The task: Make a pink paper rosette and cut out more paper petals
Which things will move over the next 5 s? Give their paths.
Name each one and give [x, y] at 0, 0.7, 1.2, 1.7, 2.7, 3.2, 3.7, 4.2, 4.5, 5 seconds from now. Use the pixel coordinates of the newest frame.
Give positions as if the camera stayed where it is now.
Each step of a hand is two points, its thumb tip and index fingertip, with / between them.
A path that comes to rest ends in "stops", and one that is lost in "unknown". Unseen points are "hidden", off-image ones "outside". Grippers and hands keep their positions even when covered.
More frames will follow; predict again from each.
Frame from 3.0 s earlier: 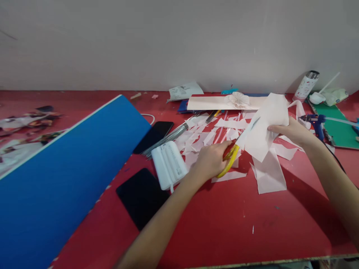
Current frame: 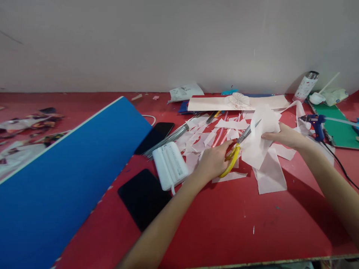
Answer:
scissors with red and yellow handles: [237, 146] [237, 146] [238, 146] [238, 144] [238, 144] [239, 145] [239, 144] [234, 140] [228, 147] [221, 156]
pink paper petal piece: [259, 137] [257, 140] [257, 141] [257, 142] [256, 146] [256, 148] [256, 149] [257, 149] [257, 150] [253, 157]
left hand: [235, 153]/[234, 143] [234, 155]/[235, 144] [233, 155]/[235, 144] [235, 154]/[235, 142] [235, 155]/[235, 144] [236, 154]/[235, 145] [234, 154]/[235, 143] [231, 152]/[233, 143] [228, 150]/[222, 146] [243, 152]/[242, 156]
right hand: [262, 137]/[261, 136] [259, 140]/[259, 141] [259, 139]/[261, 141] [260, 141]/[261, 144] [259, 145]/[261, 148] [259, 147]/[260, 148] [260, 148]/[257, 149] [261, 148]/[258, 149] [261, 149]/[258, 149] [256, 156]/[257, 158]

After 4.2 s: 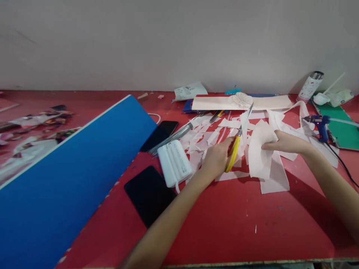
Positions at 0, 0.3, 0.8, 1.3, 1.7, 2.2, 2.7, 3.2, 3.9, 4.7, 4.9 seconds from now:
scissors with red and yellow handles: [237, 139] [231, 146] [224, 154] [224, 154] [224, 154] [224, 154] [224, 154] [224, 154] [224, 154] [224, 154] [229, 149]
pink paper petal piece: [260, 149] [260, 149] [256, 156] [246, 147] [243, 147] [238, 138] [232, 133] [234, 133] [234, 133] [239, 127] [244, 123]
left hand: [233, 151]/[236, 142] [231, 149]/[225, 145] [246, 151]/[245, 155] [238, 143]/[236, 149] [235, 143]/[232, 146] [226, 135]/[225, 139] [217, 132]/[216, 138] [220, 132]/[217, 139] [212, 130]/[211, 133] [224, 140]/[223, 146] [231, 152]/[227, 148]
right hand: [264, 148]/[261, 148] [264, 148]/[260, 148] [259, 155]/[260, 157] [248, 151]/[254, 155] [248, 153]/[258, 155] [245, 150]/[245, 151] [248, 142]/[247, 140] [245, 145]/[243, 147] [247, 144]/[246, 150] [252, 138]/[253, 144] [256, 134]/[256, 139]

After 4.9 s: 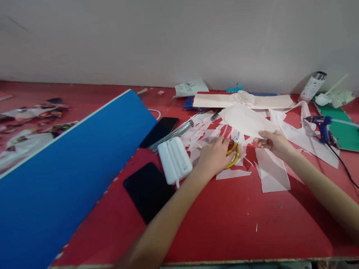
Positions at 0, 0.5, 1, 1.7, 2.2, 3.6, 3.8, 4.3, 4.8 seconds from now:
scissors with red and yellow handles: [232, 147] [224, 132] [224, 132] [222, 132] [224, 132] [223, 135] [223, 136] [224, 137] [225, 138]
pink paper petal piece: [247, 121] [257, 111] [254, 111] [254, 113] [255, 112] [260, 114] [263, 117] [265, 121] [266, 123]
left hand: [233, 150]/[229, 146] [225, 146]/[222, 145] unknown
right hand: [259, 133]/[259, 138] [266, 125]/[268, 130] [265, 126]/[267, 131] [264, 128]/[264, 133] [266, 126]/[267, 131] [273, 126]/[274, 131] [275, 126]/[278, 131] [278, 128]/[280, 131] [277, 129]/[279, 135]

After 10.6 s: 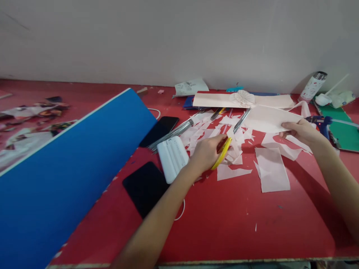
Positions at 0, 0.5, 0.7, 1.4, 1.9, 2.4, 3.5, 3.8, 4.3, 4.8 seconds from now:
pink paper petal piece: [270, 120] [270, 121] [269, 122] [267, 129] [267, 130] [267, 131] stops
left hand: [228, 148]/[228, 146] [223, 147]/[225, 140] [225, 148]/[226, 141] [223, 156]/[227, 144] [224, 154]/[226, 145] [226, 157]/[227, 145] [223, 152]/[227, 142] [224, 149]/[227, 137] [223, 150]/[227, 139] [227, 147]/[222, 141]
right hand: [280, 125]/[281, 129] [282, 127]/[283, 131] [280, 127]/[282, 132] [279, 133]/[280, 137] [280, 134]/[281, 138] [279, 134]/[280, 138] [279, 134]/[280, 140] stops

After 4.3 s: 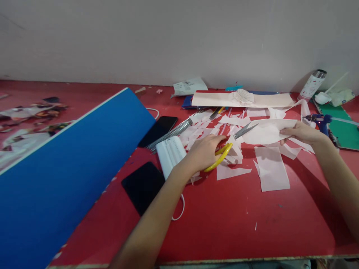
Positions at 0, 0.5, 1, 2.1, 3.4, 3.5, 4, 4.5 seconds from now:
scissors with red and yellow handles: [230, 143] [227, 141] [222, 141] [222, 141] [228, 146] [228, 145] [225, 136] [230, 139]
pink paper petal piece: [266, 132] [264, 132] [256, 143] [251, 133] [261, 128] [263, 127] [271, 120] [272, 120]
left hand: [222, 150]/[226, 138] [227, 147]/[222, 140] [245, 150]/[246, 149] unknown
right hand: [279, 134]/[281, 139] [277, 136]/[280, 141] [269, 143]/[269, 149] [247, 144]/[248, 148] [255, 135]/[258, 148] [256, 134]/[259, 147] [263, 126]/[266, 142] [263, 126]/[266, 142]

